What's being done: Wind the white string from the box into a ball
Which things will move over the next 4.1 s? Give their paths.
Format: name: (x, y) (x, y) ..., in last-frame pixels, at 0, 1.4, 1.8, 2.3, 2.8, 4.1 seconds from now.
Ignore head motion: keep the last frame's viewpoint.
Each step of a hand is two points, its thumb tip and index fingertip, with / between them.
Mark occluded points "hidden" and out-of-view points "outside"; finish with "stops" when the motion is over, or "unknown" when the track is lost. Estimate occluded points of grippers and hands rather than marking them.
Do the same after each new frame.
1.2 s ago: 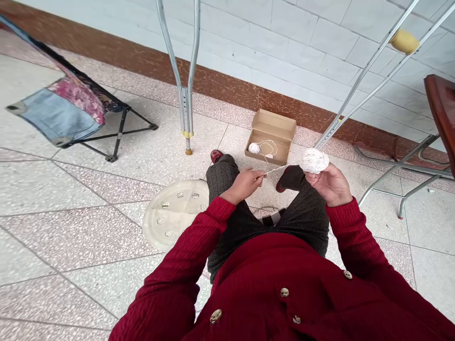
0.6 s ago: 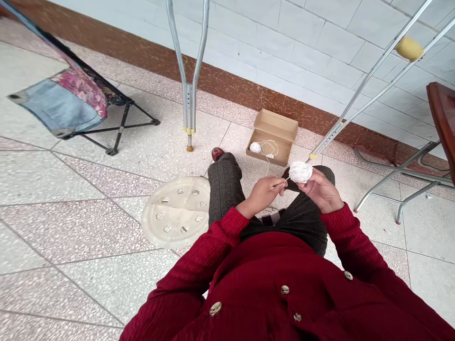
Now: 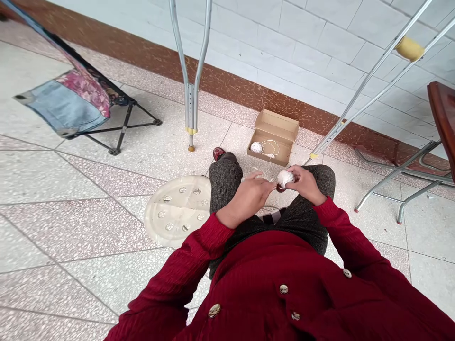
large ball of white string: (285, 178) (295, 185) (298, 175) (312, 164) (308, 162) (307, 163)
left hand: (273, 189)/(276, 192) (276, 185)/(271, 196) (275, 179)/(275, 191) (266, 180)/(264, 192) (262, 182)/(263, 195) (266, 178)/(271, 167)
right hand: (285, 186)/(284, 174) (297, 191)/(291, 180) (301, 181)/(295, 170) (313, 169)/(308, 163) (311, 168)/(307, 155) (308, 170)/(308, 157)

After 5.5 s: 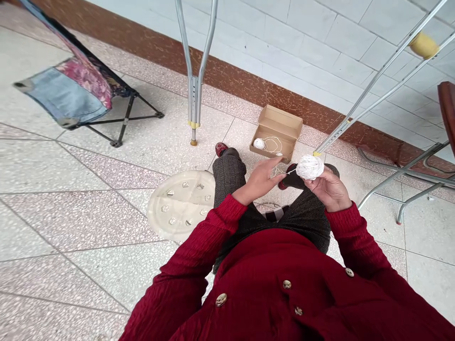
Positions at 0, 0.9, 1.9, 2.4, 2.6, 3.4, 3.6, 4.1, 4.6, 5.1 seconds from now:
large ball of white string: (310, 168) (309, 159) (306, 169) (308, 168) (311, 161) (302, 177) (312, 161) (308, 187) (397, 162) (328, 142)
left hand: (285, 176)/(287, 159) (286, 180)/(285, 192) (286, 178)/(287, 174) (282, 182)/(278, 192) (279, 190)/(274, 200) (285, 188)/(286, 195) (280, 186)/(282, 192) (250, 142)/(259, 138) (243, 150)/(248, 153) (297, 156)/(304, 149)
right hand: (312, 173)/(311, 161) (312, 162)/(312, 156) (306, 171)/(303, 161) (312, 170)/(311, 162) (313, 165)/(314, 157) (305, 185)/(300, 162) (313, 168)/(312, 152) (313, 192)/(306, 177) (400, 164)/(389, 149) (328, 153)/(330, 137)

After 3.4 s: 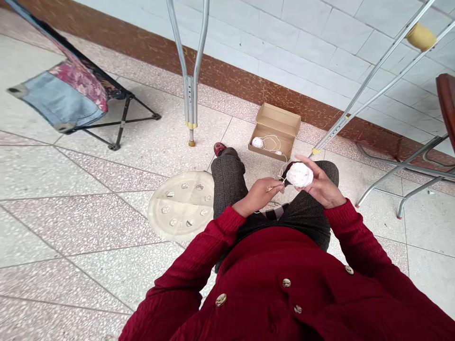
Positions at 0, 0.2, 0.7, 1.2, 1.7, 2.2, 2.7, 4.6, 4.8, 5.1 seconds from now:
large ball of white string: (299, 175) (310, 158) (306, 185) (394, 158) (324, 139) (311, 144) (348, 131) hidden outside (321, 127)
left hand: (284, 187)/(284, 194) (279, 185)/(281, 191) (247, 142)/(256, 136) (240, 150)/(246, 152) (294, 154)/(302, 147) (294, 140)/(298, 140) (266, 184)/(261, 196) (243, 129)/(242, 134) (244, 128)/(246, 127) (288, 135)/(293, 127)
right hand: (303, 183)/(297, 160) (310, 165)/(310, 150) (311, 190)/(304, 175) (398, 160)/(387, 145) (325, 150)/(326, 134) (314, 150)/(312, 137) (346, 137)/(350, 124) unknown

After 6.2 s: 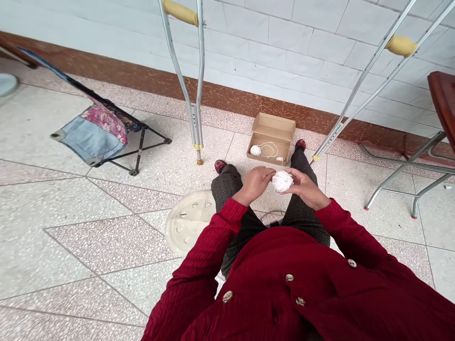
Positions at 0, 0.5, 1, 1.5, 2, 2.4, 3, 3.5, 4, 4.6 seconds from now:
large ball of white string: (282, 181) (288, 182) (289, 182) (282, 195) (289, 186) (292, 182) (349, 156) hidden hidden (365, 137)
left hand: (272, 174)/(276, 179) (279, 195)/(275, 204) (277, 191)/(276, 200) (273, 191)/(273, 195) (273, 183)/(274, 189) (278, 188)/(276, 199) (262, 180)/(261, 183) (242, 165)/(242, 171) (261, 170)/(266, 167) (299, 184)/(301, 184)
right hand: (282, 192)/(282, 176) (287, 190)/(288, 179) (293, 193)/(286, 170) (283, 202)/(279, 190) (294, 193)/(284, 181) (296, 189)/(286, 172) (350, 166)/(339, 149) unknown

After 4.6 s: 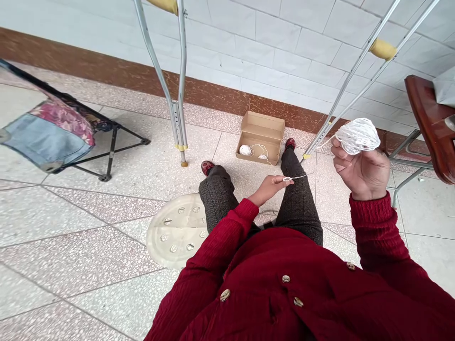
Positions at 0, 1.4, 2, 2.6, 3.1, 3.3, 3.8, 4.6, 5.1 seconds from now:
large ball of white string: (358, 136) (364, 127) (367, 127) (366, 119) (365, 120) (332, 142) (279, 199) (285, 186) (280, 196)
left hand: (292, 184)/(294, 183) (263, 182)/(263, 193) (262, 180)/(268, 180) (273, 196)/(267, 209) (269, 191)/(264, 202) (265, 185)/(265, 197) (268, 182)/(267, 197) (270, 190)/(273, 182) (262, 179)/(265, 185)
right hand: (362, 148)/(355, 132) (365, 127)/(365, 125) (365, 132)/(366, 130) (367, 124)/(367, 121) (364, 130)/(365, 123) (332, 150)/(333, 136) (286, 207)/(273, 188) (289, 187)/(280, 180) (284, 205)/(274, 187)

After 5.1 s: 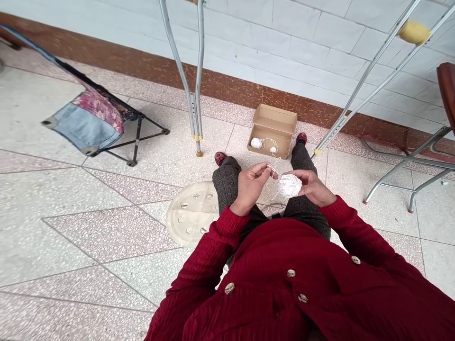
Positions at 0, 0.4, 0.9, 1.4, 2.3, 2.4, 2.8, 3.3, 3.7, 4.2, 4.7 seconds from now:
large ball of white string: (289, 186) (291, 180) (290, 188) (290, 184) (303, 178) (307, 176) (333, 160) (312, 155) (337, 139) (311, 146) (312, 136)
left hand: (273, 168)/(275, 174) (274, 168)/(277, 171) (275, 175)/(280, 174) (277, 189)/(279, 195) (259, 168)/(266, 167) (256, 168)/(260, 168) (251, 169)/(252, 166) (307, 167)/(307, 166) (273, 176)/(274, 181) (302, 158)/(301, 166) (302, 159)/(300, 167)
right hand: (293, 195)/(285, 177) (293, 190)/(287, 172) (292, 197)/(286, 177) (291, 193)/(288, 174) (306, 185)/(301, 172) (311, 182)/(306, 168) (334, 167)/(331, 152) (317, 160)/(313, 148) (339, 145)/(338, 131) (313, 152)/(311, 141) (312, 138)/(308, 135)

